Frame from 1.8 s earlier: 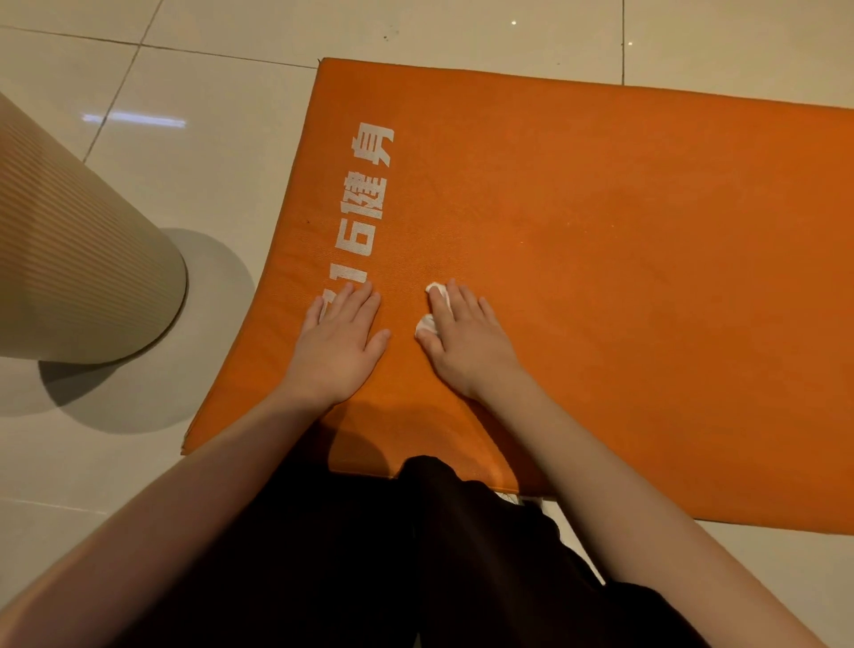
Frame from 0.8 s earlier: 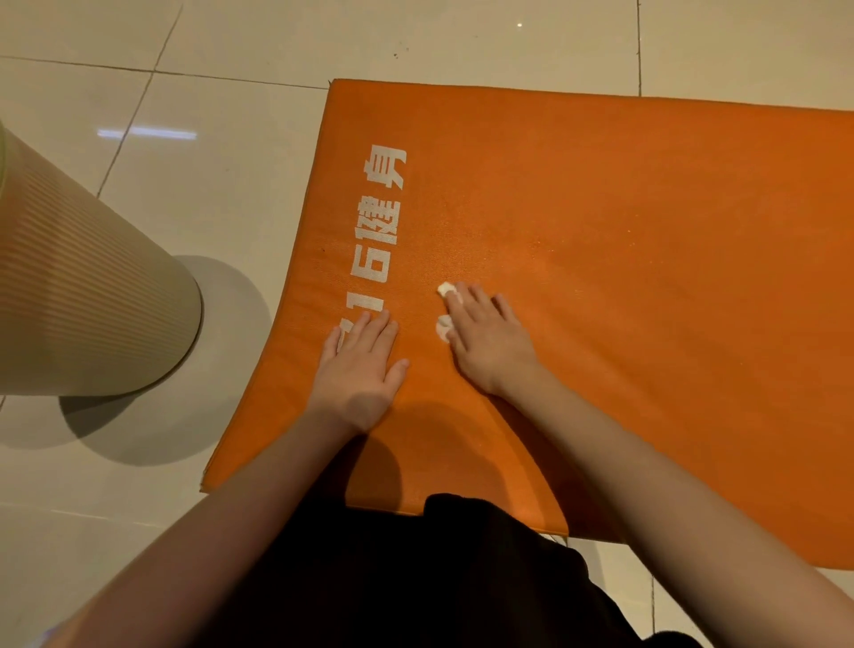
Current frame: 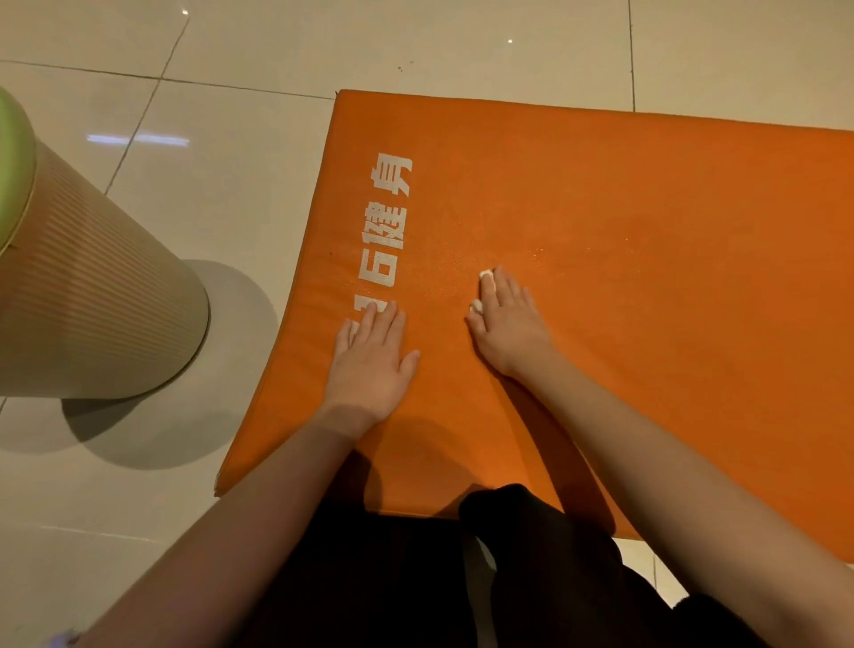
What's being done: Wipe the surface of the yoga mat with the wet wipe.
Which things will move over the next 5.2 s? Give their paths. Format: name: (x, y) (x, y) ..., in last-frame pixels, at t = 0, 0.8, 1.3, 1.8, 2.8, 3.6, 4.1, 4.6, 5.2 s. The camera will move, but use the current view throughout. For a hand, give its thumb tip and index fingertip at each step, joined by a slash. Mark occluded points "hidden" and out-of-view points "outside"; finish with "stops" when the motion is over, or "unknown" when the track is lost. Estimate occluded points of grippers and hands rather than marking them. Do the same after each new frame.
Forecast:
white wet wipe: (484, 291) (461, 291) (489, 252) (475, 242) (500, 211) (485, 180) (480, 172) (494, 147) (474, 134)
left hand: (417, 341)/(401, 300) (430, 302)/(414, 259) (433, 308)/(416, 273) (433, 307)/(417, 274) (440, 285)/(423, 258) (452, 248)/(443, 183) (451, 237)/(446, 183) (448, 243)/(449, 166) (448, 245)/(448, 169)
right hand: (469, 308)/(485, 269) (455, 305)/(458, 268) (490, 256)/(497, 225) (469, 257)/(478, 222) (496, 218)/(509, 188) (480, 191)/(489, 163) (478, 185)/(482, 155) (494, 155)/(501, 125) (474, 135)/(478, 109)

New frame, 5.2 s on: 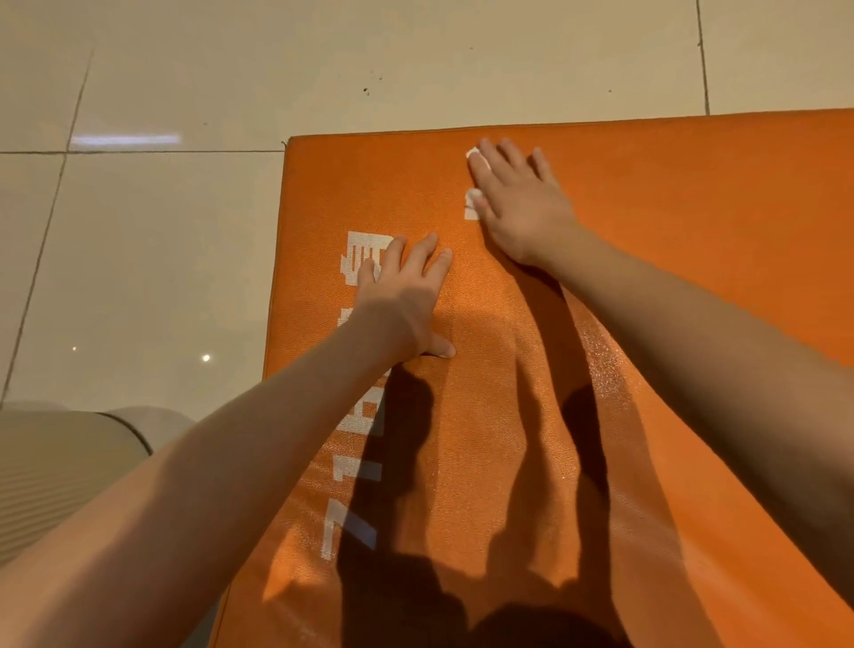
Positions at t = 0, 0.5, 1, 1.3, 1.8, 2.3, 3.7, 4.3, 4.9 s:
white wet wipe: (475, 183) (548, 145) (534, 190) (536, 202) (557, 198) (521, 286) (536, 399) (534, 450) (554, 525)
left hand: (453, 351)/(444, 240) (454, 348)/(446, 237) (456, 350)/(446, 239) (474, 350)/(446, 240) (471, 344)/(447, 244) (470, 342)/(450, 265) (474, 417)/(451, 346) (471, 476)/(450, 406) (466, 517)/(446, 444)
right hand: (475, 189)/(478, 144) (539, 153)/(559, 115) (536, 208)/(546, 159) (534, 223)/(541, 201) (563, 217)/(566, 173) (533, 307)/(526, 256) (536, 426)/(537, 383) (533, 473)/(532, 413) (562, 553)/(554, 478)

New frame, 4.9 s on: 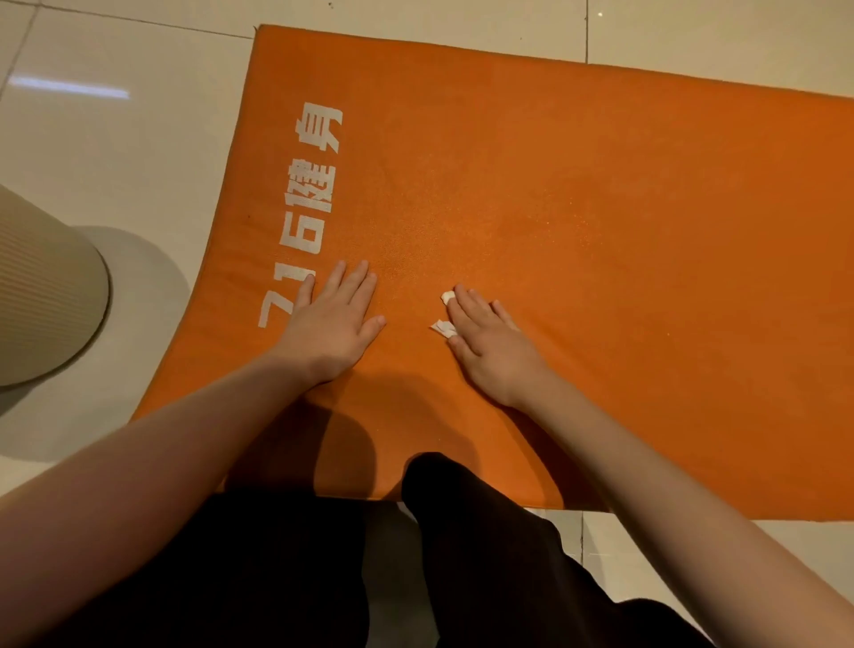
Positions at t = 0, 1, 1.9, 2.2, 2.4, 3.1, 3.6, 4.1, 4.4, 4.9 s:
white wet wipe: (447, 317) (430, 413) (462, 417) (461, 416) (437, 442) (420, 368) (434, 313) (462, 274) (456, 260) (450, 225)
left hand: (382, 310)/(372, 263) (373, 325)/(365, 281) (371, 327)/(365, 284) (371, 328)/(365, 285) (371, 328)/(363, 283) (370, 329)/(364, 284) (376, 322)/(367, 285) (384, 314)/(369, 275) (388, 300)/(375, 250) (390, 281)/(377, 238)
right hand: (450, 331)/(451, 287) (431, 417)/(419, 365) (458, 418)/(458, 362) (461, 413)/(460, 357) (438, 443)/(430, 381) (420, 374)/(427, 322) (431, 312)/(443, 272) (434, 305)/(469, 260) (434, 293)/(466, 245) (420, 256)/(457, 210)

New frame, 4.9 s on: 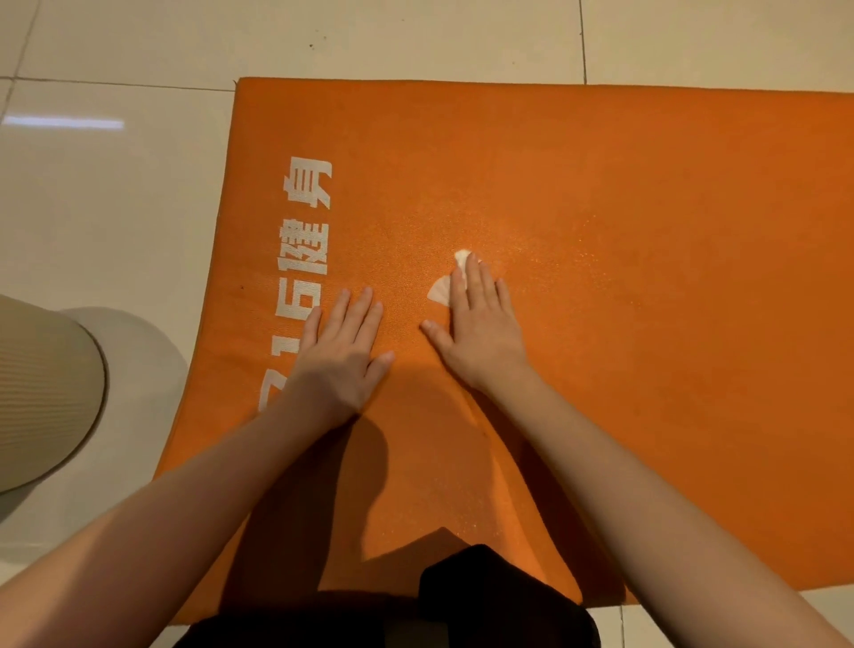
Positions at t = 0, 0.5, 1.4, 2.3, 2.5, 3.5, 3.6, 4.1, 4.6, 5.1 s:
white wet wipe: (452, 279) (436, 273) (447, 247) (488, 176) (464, 183) (469, 135) (487, 118) (478, 103) (522, 101) (503, 147)
left hand: (393, 350)/(376, 298) (398, 333)/(381, 279) (400, 291)/(387, 239) (407, 274)/(398, 223) (413, 261)/(403, 211) (419, 242)/(407, 190) (419, 240)/(407, 193) (423, 237)/(406, 195) (419, 247)/(400, 209) (418, 245)/(401, 208)
right hand: (423, 316)/(458, 261) (426, 305)/(450, 248) (423, 297)/(429, 238) (457, 208)/(490, 161) (436, 220)/(464, 167) (450, 162)/(473, 118) (467, 142)/(490, 104) (458, 131)/(482, 90) (497, 124)/(527, 91) (488, 178)/(509, 134)

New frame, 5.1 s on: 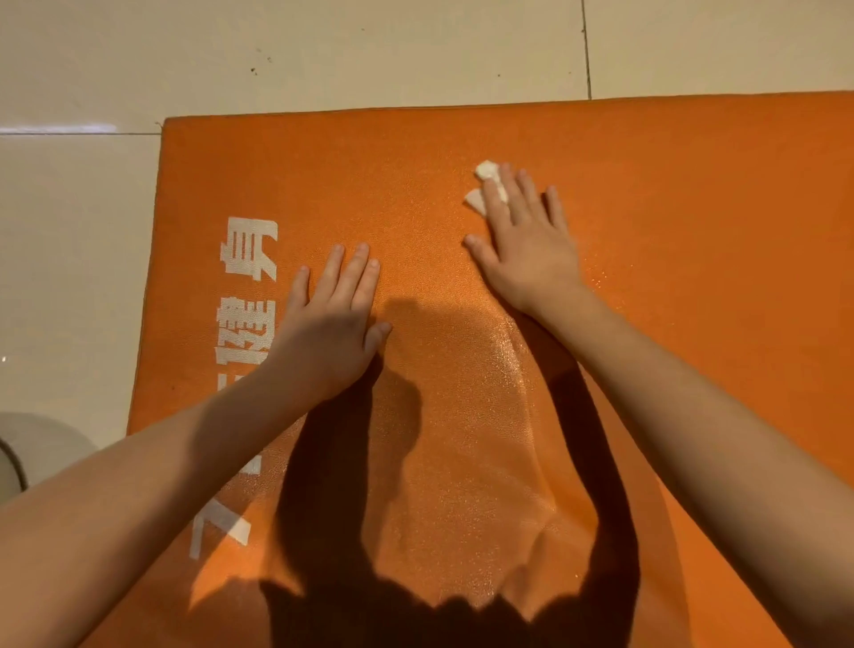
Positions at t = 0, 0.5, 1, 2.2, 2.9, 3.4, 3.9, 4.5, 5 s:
white wet wipe: (486, 188) (478, 228) (493, 274) (489, 355) (468, 457) (464, 579) outside outside outside
left hand: (384, 320)/(365, 268) (377, 325)/(362, 265) (393, 328)/(374, 258) (400, 416)/(383, 333) (393, 482)/(374, 407) (385, 522)/(369, 446) (378, 536)/(364, 459) (374, 548)/(361, 473) (372, 550)/(361, 476)
right hand: (469, 229)/(494, 170) (452, 272)/(482, 214) (479, 310)/(503, 253) (452, 410)/(488, 339) (447, 522)/(464, 434) outside/(457, 524) outside/(460, 582) outside outside

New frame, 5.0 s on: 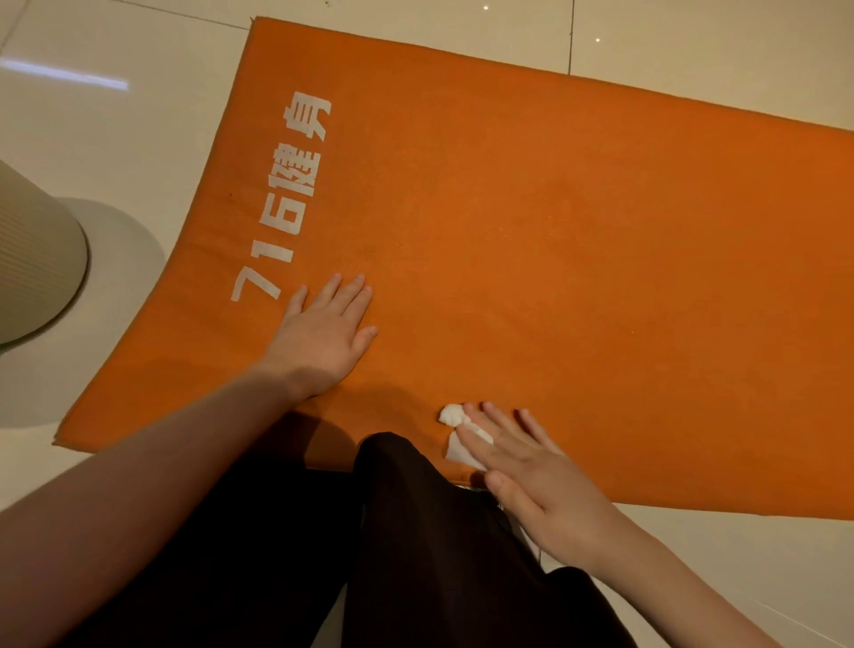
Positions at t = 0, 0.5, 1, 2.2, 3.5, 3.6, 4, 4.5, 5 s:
white wet wipe: (462, 436) (473, 384) (469, 380) (484, 272) (479, 244) (495, 225) (495, 202) (468, 199) (509, 156)
left hand: (372, 319)/(369, 278) (372, 318)/(369, 277) (395, 321)/(366, 278) (411, 296)/(393, 251) (417, 283)/(403, 239) (424, 282)/(403, 242) (422, 279)/(404, 242) (423, 271)/(409, 242) (433, 228)/(427, 174)
right hand: (488, 463)/(457, 414) (490, 428)/(466, 365) (472, 421)/(460, 362) (463, 300)/(483, 259) (476, 267)/(480, 232) (478, 251)/(499, 215) (470, 231)/(494, 195) (463, 231)/(465, 193) (491, 183)/(514, 149)

